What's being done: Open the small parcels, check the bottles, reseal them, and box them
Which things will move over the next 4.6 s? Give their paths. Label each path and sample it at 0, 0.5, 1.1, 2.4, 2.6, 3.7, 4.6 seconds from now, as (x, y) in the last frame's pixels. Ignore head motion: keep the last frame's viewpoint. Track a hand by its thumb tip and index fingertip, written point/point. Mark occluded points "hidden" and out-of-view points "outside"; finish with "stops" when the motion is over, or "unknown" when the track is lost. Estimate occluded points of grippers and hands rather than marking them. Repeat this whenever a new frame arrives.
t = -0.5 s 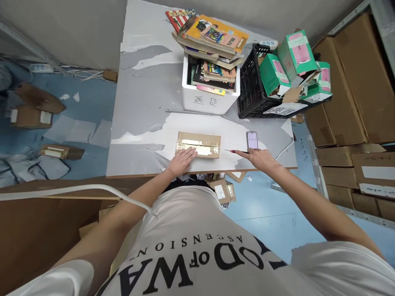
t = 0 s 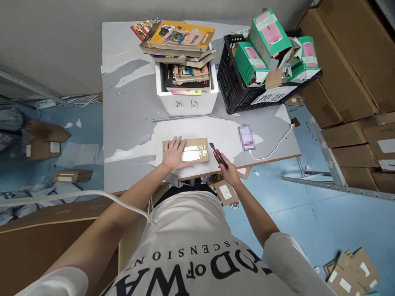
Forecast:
red and black utility knife: (218, 156) (219, 156) (230, 162) (196, 129) (202, 131) (209, 146) (213, 155)
left hand: (193, 164)/(187, 140) (193, 163)/(187, 140) (193, 163)/(187, 139) (175, 170)/(173, 167) (174, 169)/(171, 164) (160, 144)/(161, 144) (187, 163)/(182, 136)
right hand: (220, 164)/(221, 153) (221, 165)/(220, 154) (234, 171)/(232, 159) (193, 133)/(195, 129) (200, 137)/(200, 135) (209, 148)/(210, 147) (214, 161)/(218, 149)

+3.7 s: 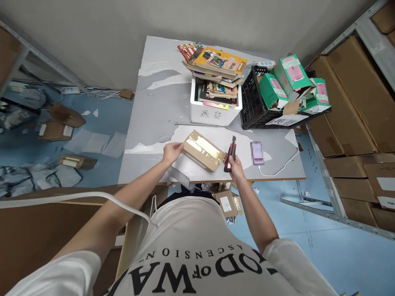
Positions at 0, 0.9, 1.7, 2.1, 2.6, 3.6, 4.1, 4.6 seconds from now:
red and black utility knife: (230, 154) (231, 162) (231, 160) (229, 161) (232, 161) (238, 162) (236, 160) (236, 164)
left hand: (185, 145)/(183, 145) (205, 166)/(204, 141) (206, 165)/(204, 141) (206, 164)/(204, 142) (205, 164)/(203, 143) (201, 161)/(204, 152) (197, 168)/(201, 160) (196, 168)/(202, 160)
right hand: (229, 156)/(228, 155) (230, 169)/(234, 158) stops

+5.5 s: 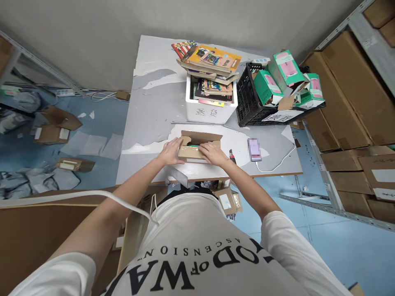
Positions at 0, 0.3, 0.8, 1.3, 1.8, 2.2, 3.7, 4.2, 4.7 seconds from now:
green and white product box: (194, 146) (194, 146) (194, 146) (194, 146) (194, 146) (194, 146) (200, 151) stops
left hand: (185, 163)/(185, 139) (183, 162)/(185, 142) (181, 159)/(185, 142) (191, 153)/(189, 148) (193, 154)/(192, 154) (190, 158)/(183, 139) unknown
right hand: (203, 155)/(199, 145) (200, 159)/(199, 151) (201, 174)/(197, 162) (206, 158)/(202, 153) (212, 153)/(207, 148) (217, 159)/(218, 147) (205, 150)/(209, 150) (204, 147)/(208, 148) unknown

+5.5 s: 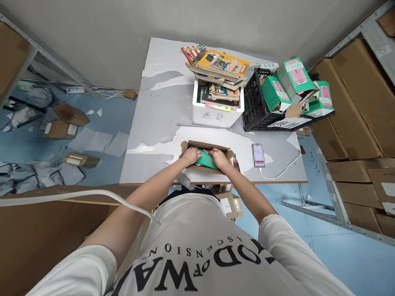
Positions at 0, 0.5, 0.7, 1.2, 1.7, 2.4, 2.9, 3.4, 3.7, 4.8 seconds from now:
small brown cardboard parcel: (206, 157) (206, 157) (206, 157) (206, 157) (207, 158) (207, 156) (208, 153) (208, 153) (208, 153) (202, 150)
green and white product box: (206, 160) (206, 160) (206, 160) (206, 160) (206, 160) (206, 160) (206, 160) (205, 155) (205, 155) (210, 146)
crumpled white paper: hidden (202, 149) (184, 151) (147, 161) (150, 160) stops
crumpled white paper: hidden hidden hidden hidden hidden hidden (188, 156) (144, 157) (163, 164) (163, 164)
left hand: (201, 154)/(198, 154) (196, 143)/(195, 140) (181, 141)/(186, 143) (142, 151)/(144, 155) (192, 174)/(195, 164) (190, 165)/(194, 169) (193, 158)/(193, 145) (157, 158)/(147, 148) (194, 170)/(195, 155) (189, 162)/(193, 162)
right hand: (212, 155)/(207, 155) (212, 148)/(213, 147) (191, 144)/(192, 142) (206, 155)/(201, 154) unknown

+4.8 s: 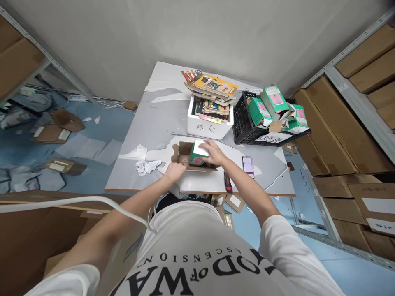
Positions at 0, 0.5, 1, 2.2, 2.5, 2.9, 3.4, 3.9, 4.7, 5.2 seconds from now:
small brown cardboard parcel: (193, 157) (190, 137) stops
green and white product box: (200, 153) (217, 155) (196, 168) (197, 165) (200, 163) (200, 163) (200, 164) (200, 163) (197, 164) (196, 161)
pale green bottle: hidden hidden hidden hidden hidden hidden (199, 165) (198, 165) (198, 164) (205, 157)
left hand: (180, 168)/(184, 168) (176, 149)/(179, 149) (186, 166)/(189, 152) (204, 174)/(196, 156) (204, 173)/(196, 157) (198, 163)/(197, 150) (191, 162)/(197, 154) (199, 175)/(198, 154) (200, 176)/(199, 156) (202, 179)/(196, 152)
right hand: (202, 158)/(199, 148) (220, 165)/(217, 153) (195, 175)/(195, 164) (202, 164)/(200, 159) (209, 152)/(211, 149) (205, 172)/(197, 162) (211, 170)/(205, 168) (200, 169)/(202, 167) (202, 167)/(203, 158) (217, 151)/(217, 143)

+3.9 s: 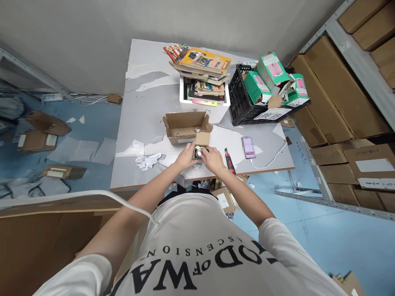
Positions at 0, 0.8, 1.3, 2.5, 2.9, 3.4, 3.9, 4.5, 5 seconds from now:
green and white product box: (201, 150) (198, 152) (197, 149) (196, 141) stops
pale green bottle: (199, 152) (199, 152) (206, 144) (201, 145) (206, 149) (207, 150) (207, 153) (206, 152) (209, 154)
left hand: (201, 162)/(197, 141) (202, 163)/(199, 143) (205, 166)/(195, 140) (196, 171)/(197, 159) (201, 171)/(204, 162) (205, 175)/(197, 163) (196, 169)/(202, 164) (200, 172)/(195, 165) (197, 168)/(203, 166)
right hand: (202, 156)/(203, 154) (204, 154)/(203, 145) (219, 136)/(217, 127) (220, 138)/(233, 116) (217, 135)/(218, 122) (216, 137)/(218, 124) (218, 138)/(220, 129) (222, 138)/(222, 126) (224, 137)/(219, 128)

